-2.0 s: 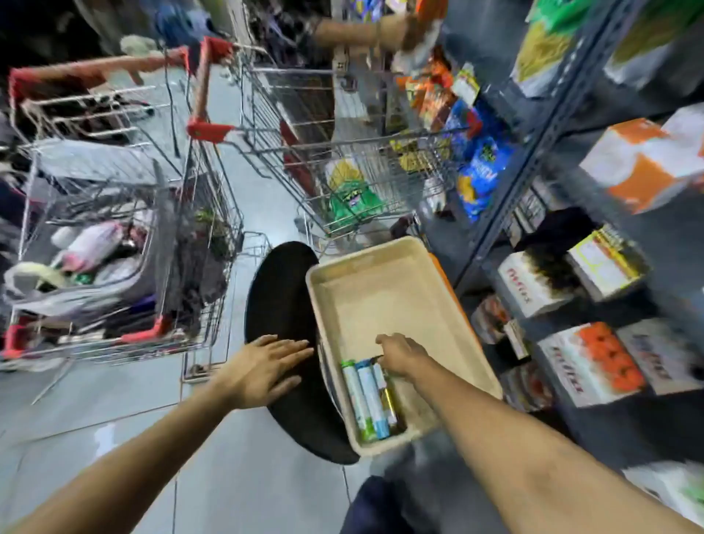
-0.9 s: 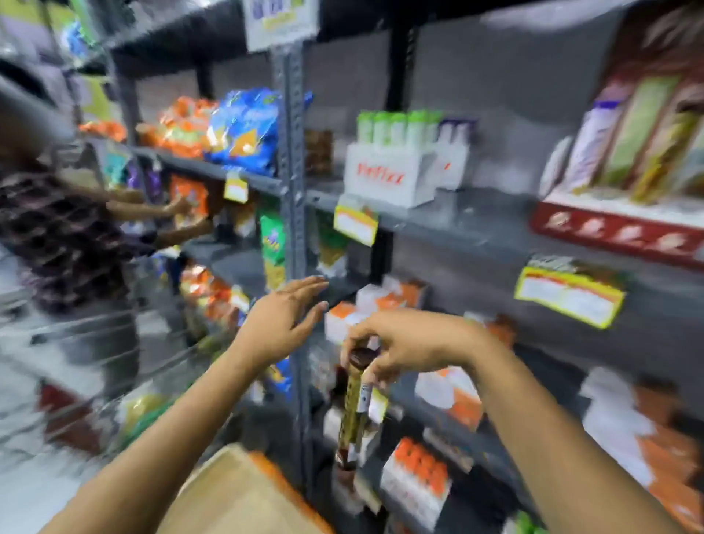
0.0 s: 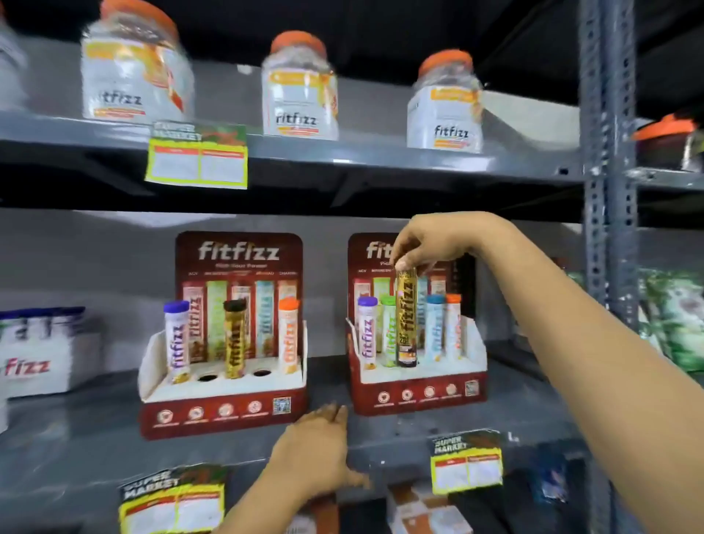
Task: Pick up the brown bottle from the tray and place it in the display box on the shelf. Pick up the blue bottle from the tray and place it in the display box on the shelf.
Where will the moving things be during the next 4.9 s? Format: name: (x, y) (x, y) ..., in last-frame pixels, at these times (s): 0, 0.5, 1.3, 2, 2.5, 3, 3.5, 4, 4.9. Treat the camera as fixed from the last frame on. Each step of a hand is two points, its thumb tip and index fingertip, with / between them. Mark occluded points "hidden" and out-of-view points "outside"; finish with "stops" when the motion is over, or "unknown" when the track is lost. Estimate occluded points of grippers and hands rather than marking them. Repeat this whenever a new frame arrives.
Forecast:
blue tube bottle: hidden hidden hidden hidden hidden hidden hidden (117, 407) (260, 316)
right hand: (395, 267)/(391, 266) (410, 290)/(400, 283) (403, 295)/(399, 279) unknown

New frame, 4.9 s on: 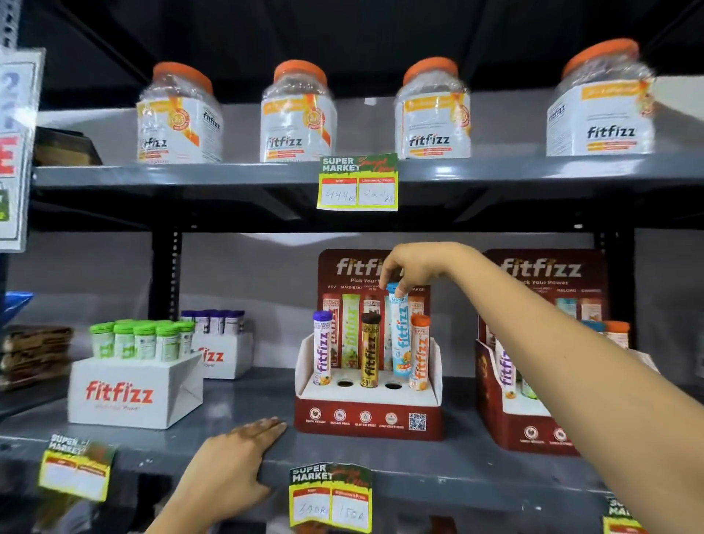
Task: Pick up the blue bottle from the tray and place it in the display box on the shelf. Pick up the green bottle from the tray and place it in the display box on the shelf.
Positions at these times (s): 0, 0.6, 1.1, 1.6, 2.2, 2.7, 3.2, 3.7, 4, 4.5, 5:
blue tube bottle: (399, 330) (395, 352) stops
green tube bottle: hidden hidden hidden hidden hidden hidden hidden hidden outside (315, 329) (343, 337)
left hand: (282, 475)/(292, 413) (281, 472)/(292, 413) (277, 478)/(289, 414) outside/(162, 513) unknown
right hand: (394, 294)/(382, 286) (398, 325)/(386, 315) (395, 324)/(383, 314) (203, 430)/(195, 410) unknown

